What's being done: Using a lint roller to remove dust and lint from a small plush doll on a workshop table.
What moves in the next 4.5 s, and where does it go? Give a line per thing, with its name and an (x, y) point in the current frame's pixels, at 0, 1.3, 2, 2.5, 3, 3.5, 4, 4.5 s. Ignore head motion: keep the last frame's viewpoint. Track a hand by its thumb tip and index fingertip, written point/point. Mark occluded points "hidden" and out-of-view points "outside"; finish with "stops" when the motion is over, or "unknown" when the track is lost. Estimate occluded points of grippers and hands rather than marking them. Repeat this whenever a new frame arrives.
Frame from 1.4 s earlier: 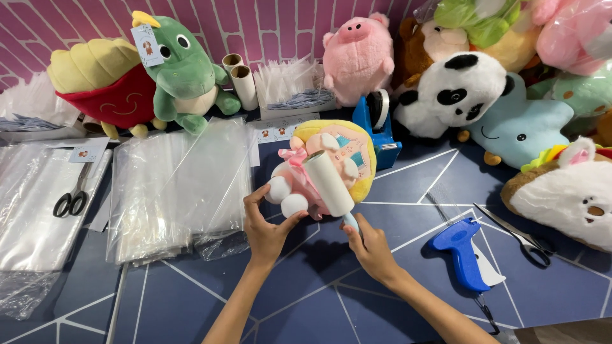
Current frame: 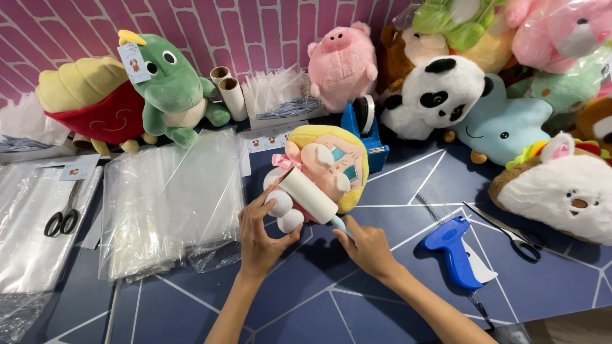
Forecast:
white lint roller with light blue handle: (314, 200) (367, 160) (336, 179) (333, 180) (323, 190) (336, 180) (349, 171) (350, 169)
left hand: (304, 222)/(275, 202) (291, 222)/(273, 200) stops
right hand: (335, 233)/(343, 221) (371, 199)/(376, 199) (351, 214)/(360, 208) (350, 216)/(358, 210) (342, 222)/(351, 214) (348, 218)/(357, 211) (355, 211)/(364, 207) (356, 210)/(362, 208)

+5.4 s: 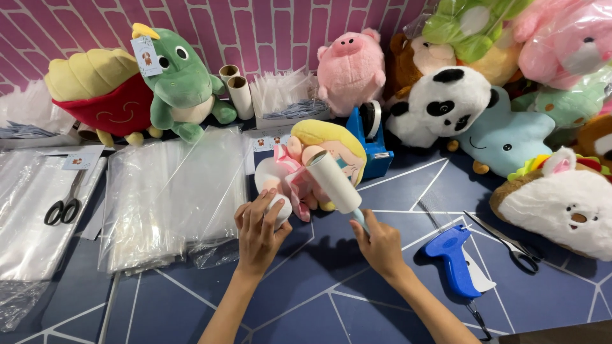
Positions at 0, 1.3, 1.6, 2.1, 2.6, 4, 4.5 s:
blonde plush doll in pink dress: (308, 169) (308, 167) (306, 167) (313, 168) (298, 177) (302, 164) (302, 164)
white lint roller with light blue handle: (338, 186) (374, 167) (336, 186) (344, 178) (359, 179) (324, 212) (323, 210)
left hand: (281, 214)/(283, 200) (281, 218)/(288, 204) (277, 217)/(275, 201) (298, 219)/(294, 202) (286, 197)/(264, 189) (303, 156)/(286, 161) (309, 161)/(289, 167)
right hand: (351, 223)/(359, 217) (376, 206)/(379, 208) (352, 223)/(360, 218) (356, 218)/(360, 216) (368, 217)/(362, 216) (353, 213)/(372, 205) (353, 211)/(369, 203)

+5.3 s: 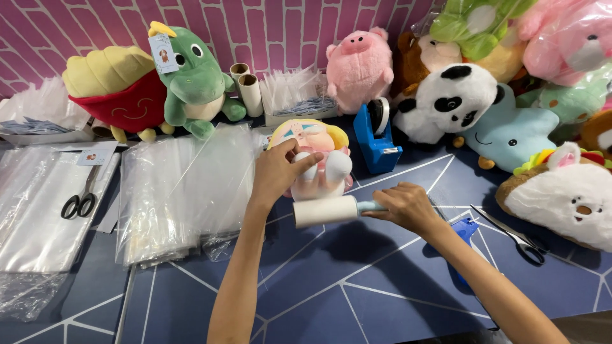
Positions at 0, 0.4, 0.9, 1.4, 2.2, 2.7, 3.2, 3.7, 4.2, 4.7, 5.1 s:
white lint roller with light blue handle: (333, 210) (332, 207) (334, 192) (335, 191) (332, 211) (328, 225) (326, 221) (326, 222) (329, 218) (332, 215) (335, 212)
left hand: (321, 156)/(300, 164) (323, 158)/(301, 165) (321, 159)/(300, 163) (309, 146)/(292, 157) (311, 143)/(293, 158) (314, 147)/(295, 160) (313, 146)/(294, 159) stops

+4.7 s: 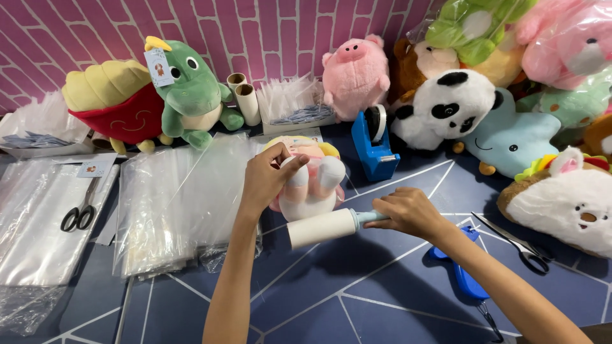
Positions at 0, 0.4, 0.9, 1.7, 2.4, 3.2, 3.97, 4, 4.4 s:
white lint roller with light blue handle: (329, 226) (332, 222) (335, 200) (325, 227) (323, 229) (324, 200) (327, 210) (327, 214) (336, 186)
left hand: (308, 156)/(288, 170) (307, 153)/(290, 168) (304, 152)/(290, 166) (296, 148)/(282, 161) (304, 153)/(288, 163) (302, 154)/(288, 163) (310, 150)/(292, 162) stops
right hand: (363, 221)/(380, 212) (365, 220)/(379, 212) (365, 206)/(380, 199) (362, 224)/(374, 213) (361, 223)/(373, 209) (360, 205)/(378, 198) (356, 215)/(368, 206) (356, 218)/(367, 208) (363, 195)/(379, 190)

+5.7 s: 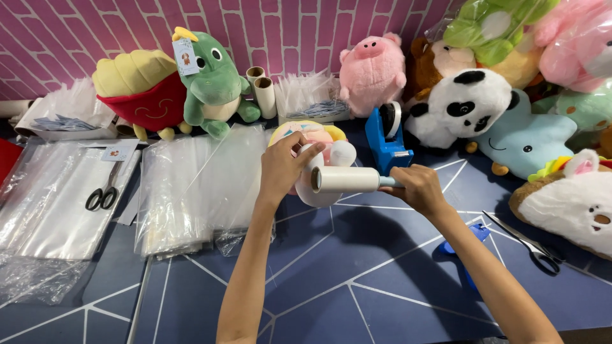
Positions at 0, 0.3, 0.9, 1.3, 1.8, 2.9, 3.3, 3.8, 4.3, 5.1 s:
white lint roller with light blue handle: (352, 180) (338, 210) (341, 213) (349, 167) (346, 188) (338, 203) (343, 196) (342, 202) (342, 203) (347, 179)
left hand: (325, 144)/(308, 154) (326, 145)/(308, 153) (312, 134)/(300, 147) (306, 130)/(282, 136) (312, 148)/(306, 121) (309, 154)/(305, 145) (310, 152)/(308, 143) (311, 153)/(310, 139) stops
right hand: (378, 187)/(395, 184) (369, 211)/(376, 199) (372, 209)/(386, 200) (377, 180)/(392, 180) (374, 190)/(391, 186) (371, 196)/(388, 192) (373, 194)/(392, 191) (372, 198)/(390, 194) (371, 200)/(388, 197) (375, 191)/(392, 191)

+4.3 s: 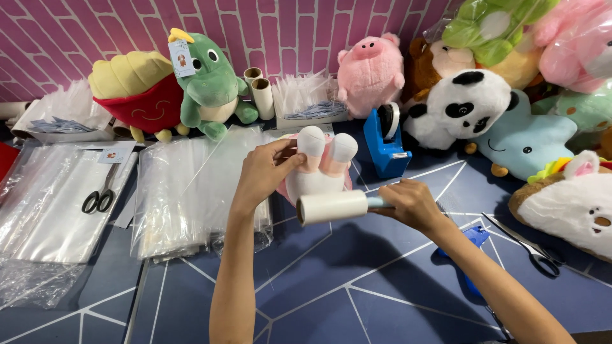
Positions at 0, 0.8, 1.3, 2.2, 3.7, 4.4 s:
white lint roller with light blue handle: (338, 206) (344, 182) (342, 194) (336, 218) (339, 209) (340, 193)
right hand: (368, 203)/(385, 200) (372, 195)/(389, 194) (372, 198)/(391, 197) (364, 216)/(382, 210) (367, 210)/(385, 206) (368, 199)/(386, 199)

